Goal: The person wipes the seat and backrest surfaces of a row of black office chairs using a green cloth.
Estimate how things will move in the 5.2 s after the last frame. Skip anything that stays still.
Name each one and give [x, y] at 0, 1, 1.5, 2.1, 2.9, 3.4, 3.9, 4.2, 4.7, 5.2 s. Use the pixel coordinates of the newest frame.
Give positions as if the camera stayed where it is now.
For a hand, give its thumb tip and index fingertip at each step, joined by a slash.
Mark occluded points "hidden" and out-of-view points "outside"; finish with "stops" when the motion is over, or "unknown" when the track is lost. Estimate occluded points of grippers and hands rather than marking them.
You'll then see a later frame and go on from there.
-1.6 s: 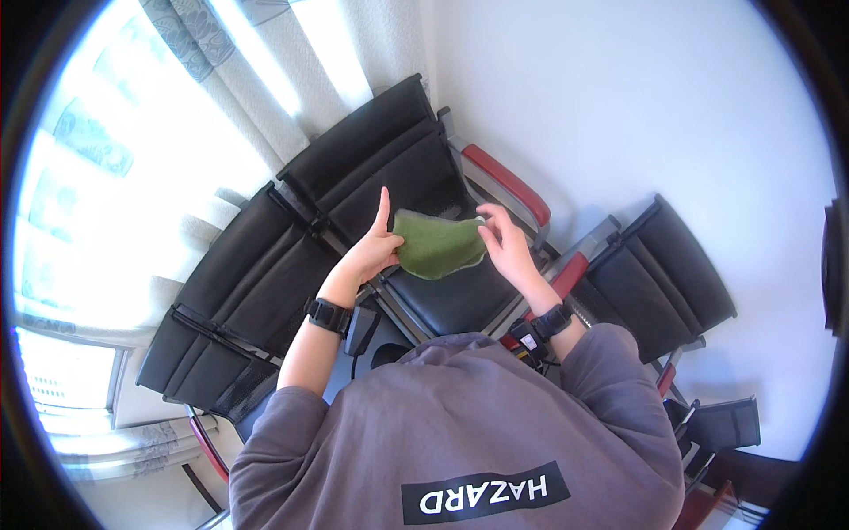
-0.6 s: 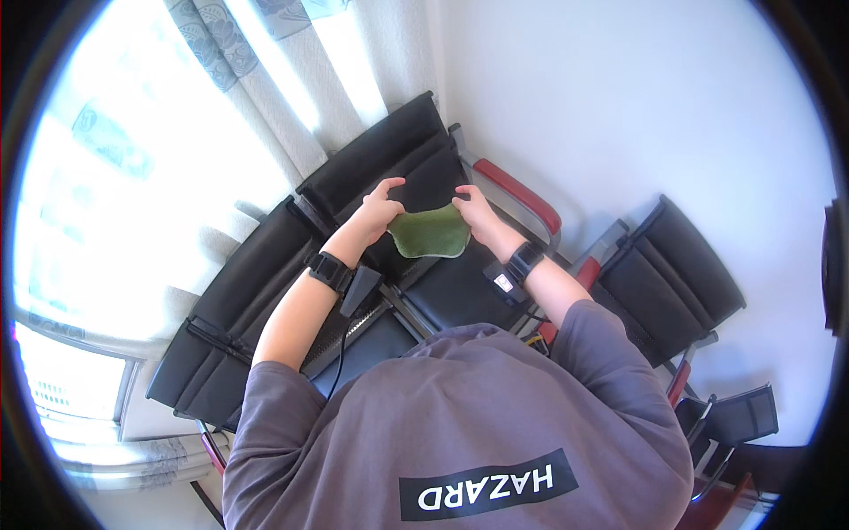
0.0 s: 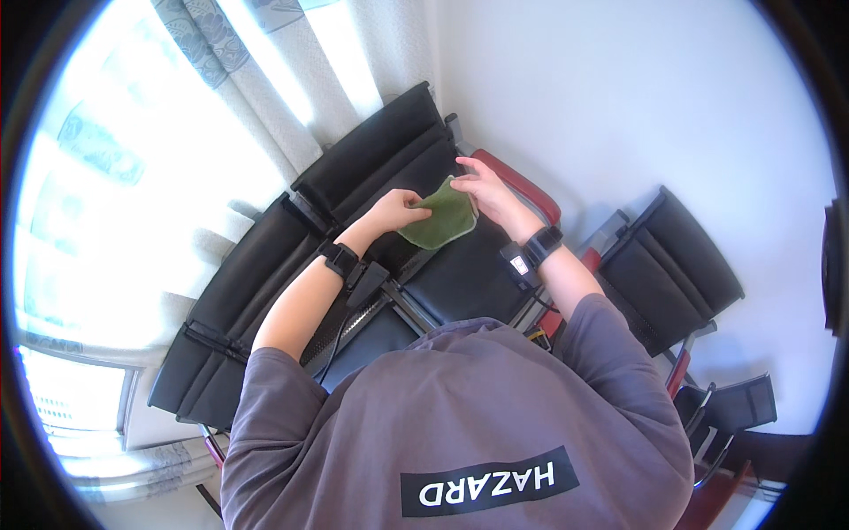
green cleaning cloth: [442, 217] [451, 254] [475, 264] [446, 142] [401, 183] [431, 181] [381, 244] [445, 186] [441, 214] [389, 281]
left hand: [429, 211]/[422, 209] [427, 244]/[430, 208] [288, 206]/[282, 199] [280, 209]/[277, 198] [277, 209]/[273, 198] [279, 208]/[274, 198] [275, 206]/[272, 194] stops
right hand: [452, 181]/[454, 158] [468, 242]/[448, 231] [502, 242]/[473, 241] [441, 132]/[442, 137] [376, 182]/[399, 180] [412, 184]/[430, 178] [357, 250]/[378, 236] [428, 180]/[449, 181] [425, 210]/[438, 211] [395, 275]/[389, 277]

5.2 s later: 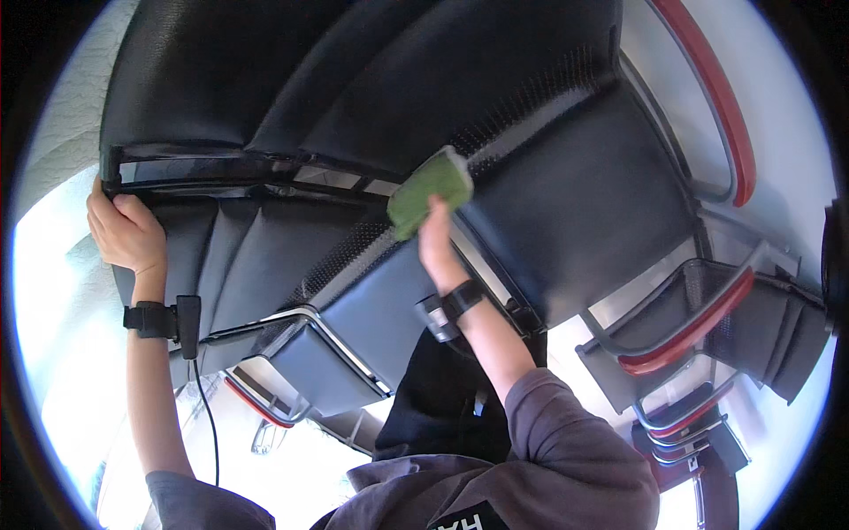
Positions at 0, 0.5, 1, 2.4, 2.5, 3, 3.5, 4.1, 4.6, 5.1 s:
green cleaning cloth: [430, 191] [606, 57] [466, 166] [440, 261] [492, 263] [760, 386] [733, 465] [719, 438] [718, 421] [705, 454]
left hand: [121, 183]/[105, 160] [119, 198]/[101, 175] [116, 197]/[103, 174] [139, 174]/[124, 150] [145, 165]/[128, 146] [186, 118]/[163, 115] [283, 153]/[289, 144] [361, 270]/[357, 262] [377, 304]/[375, 298] [394, 223]/[391, 225]
right hand: [443, 185]/[430, 177] [627, 40]/[603, 43] [471, 146]/[482, 139] [470, 242]/[449, 239] [520, 246]/[491, 242] [774, 406]/[777, 371] [733, 488]/[744, 461] [726, 455]/[732, 435] [729, 435]/[732, 416] [715, 464]/[724, 446]

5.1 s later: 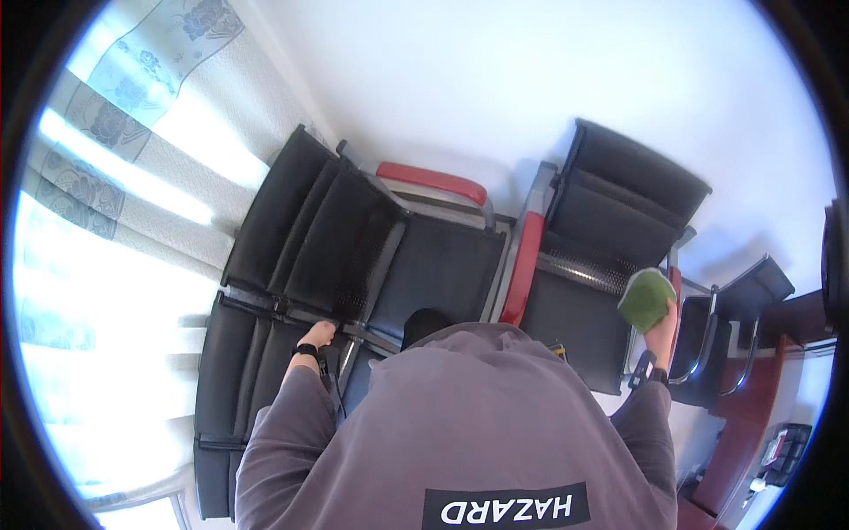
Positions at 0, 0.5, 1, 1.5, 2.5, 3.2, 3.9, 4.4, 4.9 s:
green cleaning cloth: [646, 299] [630, 306] [538, 211] [391, 161] [510, 200] [499, 216] [557, 187] [619, 268] [637, 263]
left hand: [327, 330]/[328, 335] [302, 234]/[300, 230] [280, 184]/[264, 177] [276, 183]/[264, 176] [256, 191]/[242, 183] [264, 189]/[253, 182] [274, 200]/[259, 187] [274, 203]/[263, 189] [296, 283]/[298, 289]
right hand: [666, 289]/[654, 275] [654, 297]/[641, 286] [547, 191]/[537, 196] [381, 164]/[387, 160] [500, 198]/[502, 201] [509, 204]/[498, 202] [592, 186]/[573, 178] [648, 273]/[633, 255] [670, 276]/[657, 255]

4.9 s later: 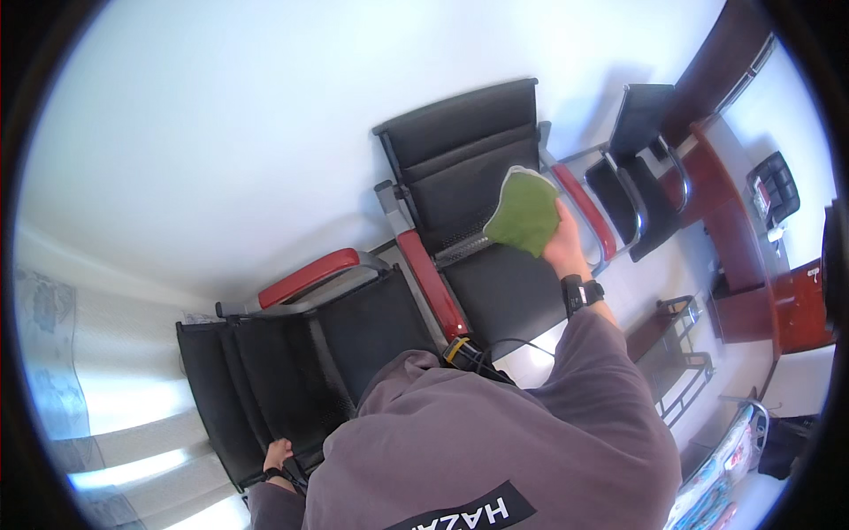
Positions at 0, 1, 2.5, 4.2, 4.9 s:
green cleaning cloth: [523, 212] [504, 219] [578, 337] [512, 110] [415, 144]
left hand: [285, 434]/[290, 437] [407, 481]/[412, 478] [574, 317]/[565, 307] [434, 292]/[421, 302] [435, 295]/[420, 302]
right hand: [560, 198]/[535, 190] [536, 221]/[512, 201] [596, 315]/[575, 316] [521, 96]/[512, 91] [411, 158]/[397, 147]

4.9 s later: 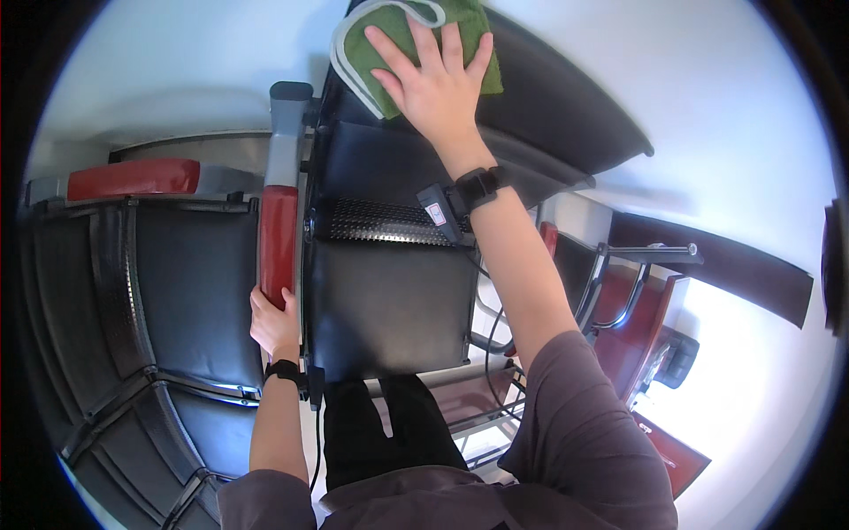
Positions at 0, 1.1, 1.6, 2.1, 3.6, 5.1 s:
green cleaning cloth: [414, 53] [599, 139] [601, 137] [423, 71] [473, 165] [488, 203]
left hand: [282, 286]/[258, 285] [273, 288]/[253, 284] [273, 290]/[253, 284] [274, 287]/[254, 284] [254, 290]/[236, 288] [251, 283]/[235, 282]
right hand: [382, 69]/[374, 33] [569, 141]/[602, 120] [567, 145]/[598, 118] [405, 87]/[376, 56] [468, 177]/[444, 169] [487, 216]/[468, 210]

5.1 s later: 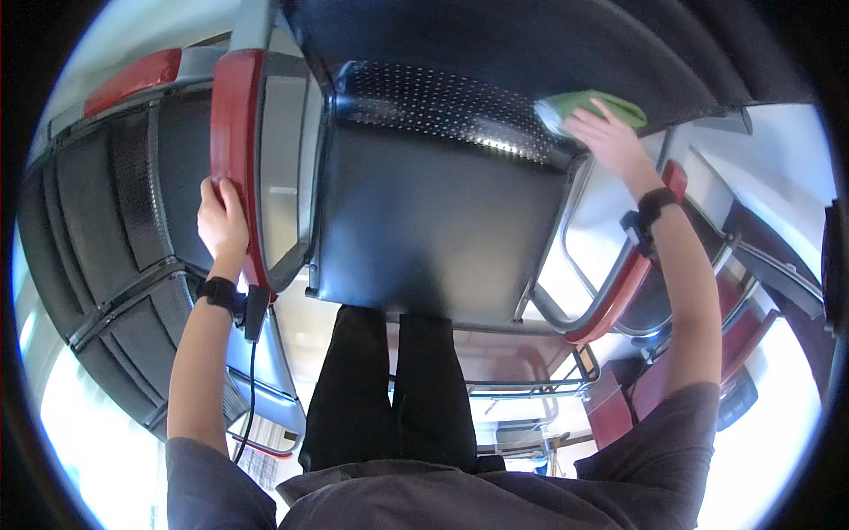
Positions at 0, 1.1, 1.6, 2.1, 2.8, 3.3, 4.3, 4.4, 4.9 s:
green cleaning cloth: [590, 111] [493, 104] [558, 158] [391, 122] [401, 120] [449, 195] [342, 258] [353, 281] [394, 241]
left hand: [225, 176]/[216, 175] [221, 179]/[214, 175] [223, 179]/[216, 178] [231, 180]/[223, 179] [231, 167]/[223, 167] [237, 156]/[227, 160] [224, 161]/[219, 172] [225, 158]/[221, 167] [220, 159]/[209, 150]
right hand: [587, 131]/[560, 115] [506, 108]/[470, 94] [551, 170]/[548, 152] [376, 139]/[367, 118] [434, 102]/[407, 95] [511, 193]/[475, 163] [339, 292]/[327, 274] [353, 312]/[337, 296] [392, 268]/[374, 248]

